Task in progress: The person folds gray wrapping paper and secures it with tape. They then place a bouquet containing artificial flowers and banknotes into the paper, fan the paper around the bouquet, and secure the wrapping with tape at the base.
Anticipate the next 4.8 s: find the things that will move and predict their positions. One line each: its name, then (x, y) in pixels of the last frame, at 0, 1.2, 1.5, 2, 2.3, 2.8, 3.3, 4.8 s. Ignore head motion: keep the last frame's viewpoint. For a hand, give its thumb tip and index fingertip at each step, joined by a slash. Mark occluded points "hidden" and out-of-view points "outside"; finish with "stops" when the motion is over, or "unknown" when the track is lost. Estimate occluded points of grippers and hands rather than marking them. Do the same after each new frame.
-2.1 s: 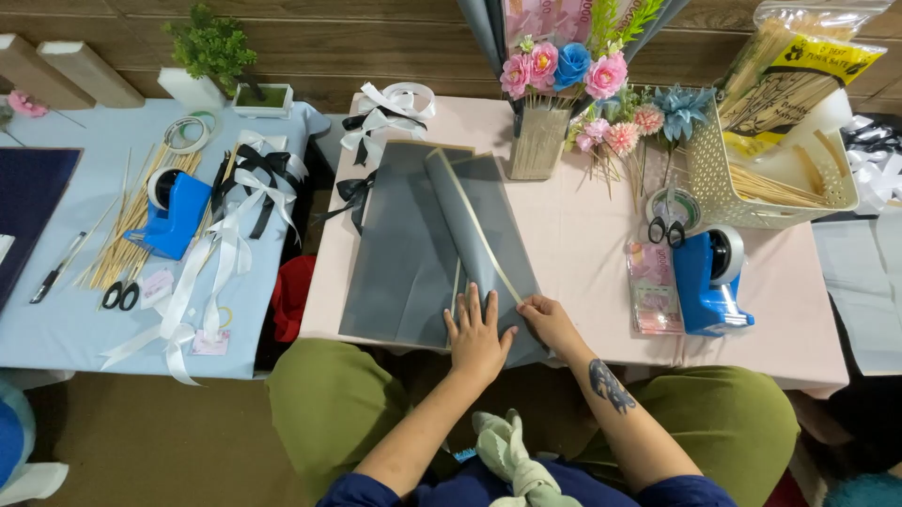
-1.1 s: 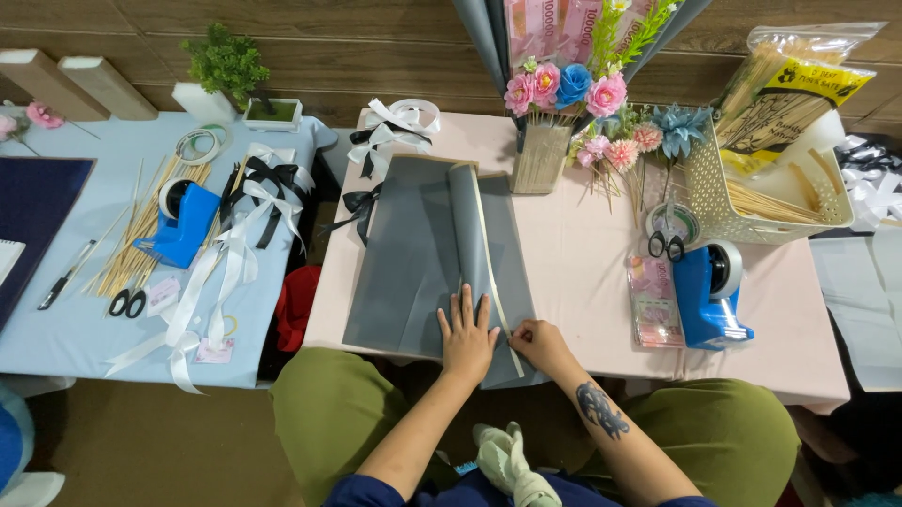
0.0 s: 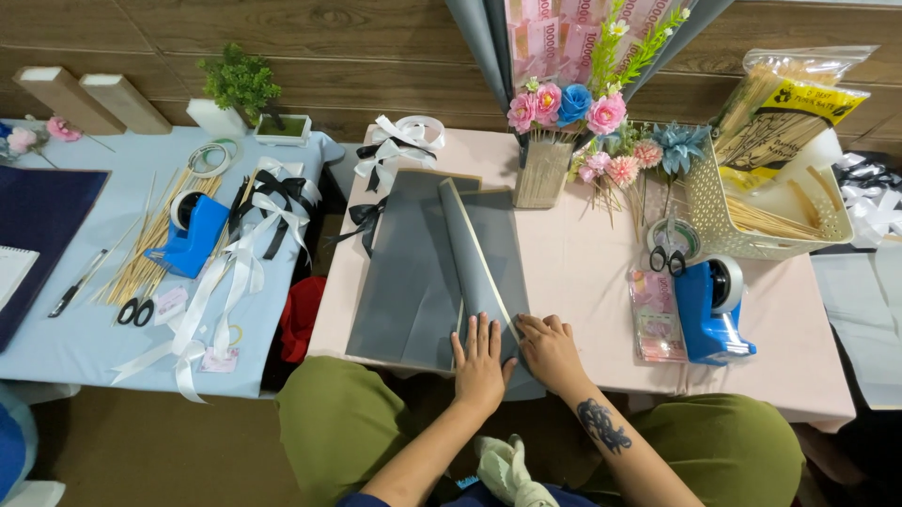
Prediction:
left hand: (516, 359)/(497, 323) (517, 359)/(494, 323) (518, 364)/(490, 316) (512, 356)/(494, 317) (509, 343)/(486, 297) (510, 344)/(487, 272) stops
right hand: (526, 344)/(518, 325) (518, 350)/(511, 329) (521, 349)/(511, 322) (521, 350)/(511, 321) (521, 350)/(512, 321) (699, 310)/(707, 304) (747, 342)/(737, 344) (558, 312)/(554, 309)

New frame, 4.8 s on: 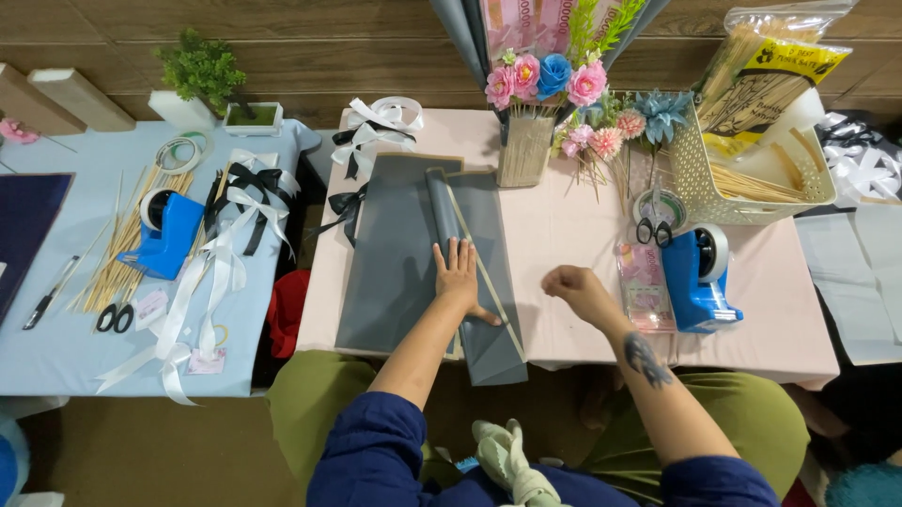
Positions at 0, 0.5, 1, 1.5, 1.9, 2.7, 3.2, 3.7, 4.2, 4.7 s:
gray wrapping paper sheet with gold trim: (476, 270) (472, 271) (472, 273) (473, 269) (395, 242) (425, 289) (442, 270) (448, 280) stops
gray wrapping paper sheet with gold trim: (393, 253) (393, 253) (393, 253) (393, 253) (393, 253) (466, 270) (551, 303) (563, 294) (545, 290) (547, 287)
left hand: (497, 326)/(472, 248) (468, 320)/(471, 248) (465, 317)/(469, 248) (471, 284)/(434, 250) (382, 263)/(370, 263) (425, 289)/(401, 287) (439, 272)/(419, 265) (459, 292)/(439, 260) (522, 355)/(522, 319) (535, 330)/(535, 301)
right hand: (545, 288)/(541, 285) (488, 279)/(488, 280) (491, 285)/(502, 270) (497, 287)/(515, 277) (499, 282)/(496, 279) (497, 296)/(499, 292) (603, 336)/(608, 335) (606, 328)/(614, 324) (552, 316)/(558, 306) (546, 336)/(557, 316)

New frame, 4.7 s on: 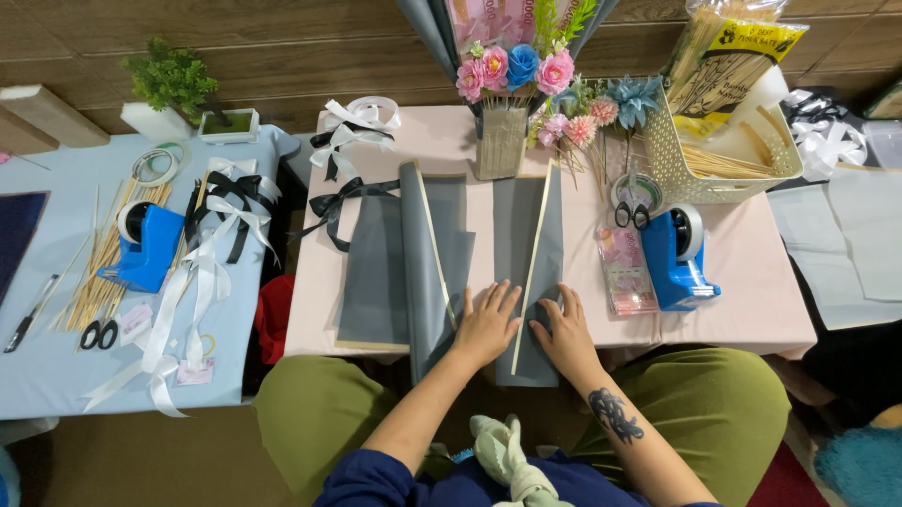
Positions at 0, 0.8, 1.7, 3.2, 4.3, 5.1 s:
left hand: (520, 318)/(519, 290) (522, 327)/(523, 297) (549, 275)/(539, 279) (522, 337)/(523, 307) stops
right hand: (531, 323)/(541, 303) (534, 300)/(537, 277) (563, 264)/(559, 260) (534, 271)/(547, 246) (713, 276)/(702, 280) (713, 292)/(711, 301)

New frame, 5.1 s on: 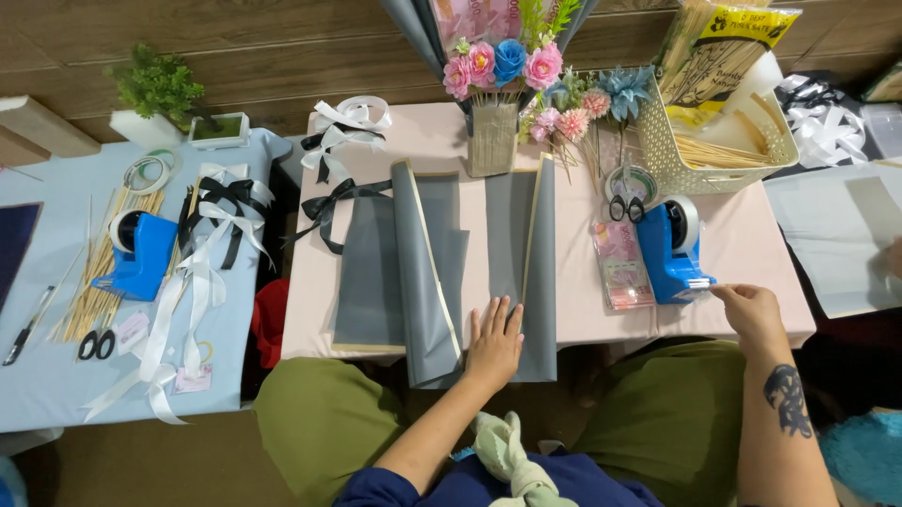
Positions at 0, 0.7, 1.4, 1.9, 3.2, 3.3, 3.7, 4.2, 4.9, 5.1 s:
gray wrapping paper sheet with gold trim: (521, 270) (522, 271) (523, 269) (524, 271) (521, 272) (520, 272) (541, 276) (553, 268) (557, 256) (557, 256)
bouquet of banknotes and artificial flowers: (500, 55) (500, 55) (500, 55) (500, 55) (500, 55) (500, 55) (500, 55) (500, 55) (505, 29) (501, 30)
left hand: (522, 336)/(519, 305) (520, 334)/(520, 306) (519, 335)/(520, 307) (517, 334)/(519, 306) (517, 335)/(520, 309) (517, 332)/(515, 304) (509, 327)/(504, 300) (437, 290)/(420, 264) (431, 327)/(381, 301) (434, 319)/(399, 311)
right hand: (712, 285)/(711, 294) (696, 295)/(702, 303) (533, 282)/(534, 281) (527, 284)/(529, 277) (575, 199)/(567, 202) (564, 220)/(556, 234) (546, 260)/(564, 243) (555, 222)/(586, 189) (504, 139)/(511, 118) (501, 144)/(506, 123)

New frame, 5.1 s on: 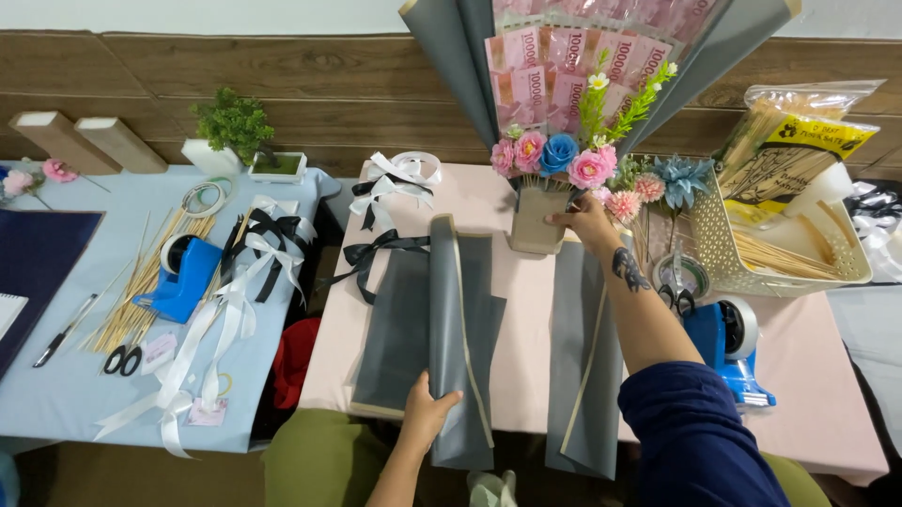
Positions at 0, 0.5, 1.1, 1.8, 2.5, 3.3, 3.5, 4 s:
gray wrapping paper sheet with gold trim: (455, 341) (465, 324) (418, 308) (410, 316) (407, 312) (412, 316) (413, 314) (403, 311)
bouquet of banknotes and artificial flowers: (561, 113) (604, 194) (507, 275) (497, 294) (491, 299) (499, 295) (506, 300) (546, 280)
left hand: (458, 389)/(422, 372) (477, 374)/(458, 352) (468, 376)/(469, 363) (467, 372)/(483, 371) (477, 385)/(428, 367) (516, 394)/(463, 363) (517, 411)/(470, 370) (491, 415)/(448, 363)
right hand: (547, 218)/(554, 198) (586, 340)/(585, 306) (519, 402)/(518, 378) (518, 408)/(524, 358) (527, 346)/(557, 308) (548, 326)/(558, 309) (597, 311)/(565, 305) (691, 273)/(607, 243)

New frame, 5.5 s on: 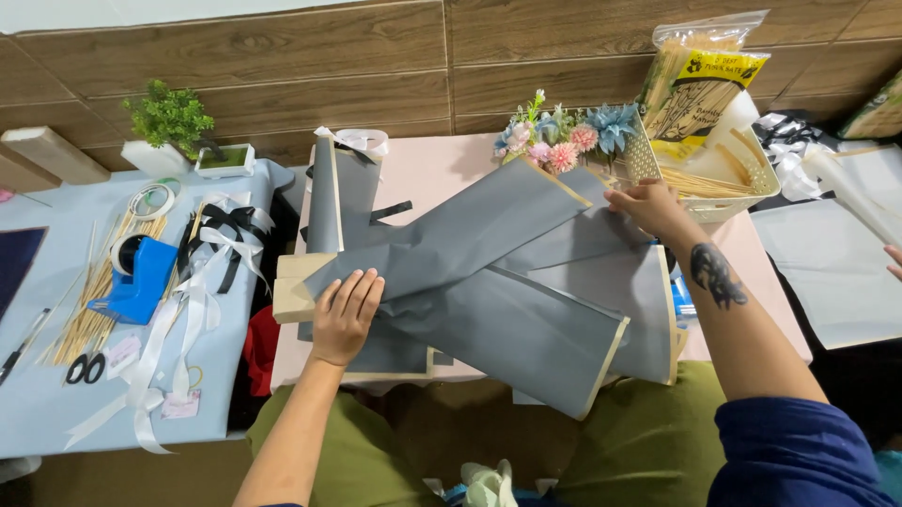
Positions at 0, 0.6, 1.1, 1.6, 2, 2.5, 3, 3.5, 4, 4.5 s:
bouquet of banknotes and artificial flowers: (479, 275) (476, 277) (474, 265) (481, 172) (504, 211) (500, 227) (488, 206) (485, 206) (494, 209) (523, 193)
left hand: (373, 292)/(380, 280) (373, 293)/(382, 282) (349, 291)/(361, 279) (417, 304)/(398, 277) (481, 362)/(464, 321) (487, 368)/(484, 341) (489, 353)/(480, 326) (486, 353)/(474, 321) (487, 355)/(476, 313) (472, 378)/(458, 326)
right hand: (604, 193)/(614, 197) (580, 202)/(587, 205) (611, 201)/(615, 206) (617, 211)/(583, 222) (587, 210)/(534, 222) (625, 220)/(554, 226) (536, 331)/(545, 269) (493, 341)/(495, 296) (467, 348)/(501, 324) (498, 327)/(506, 298)

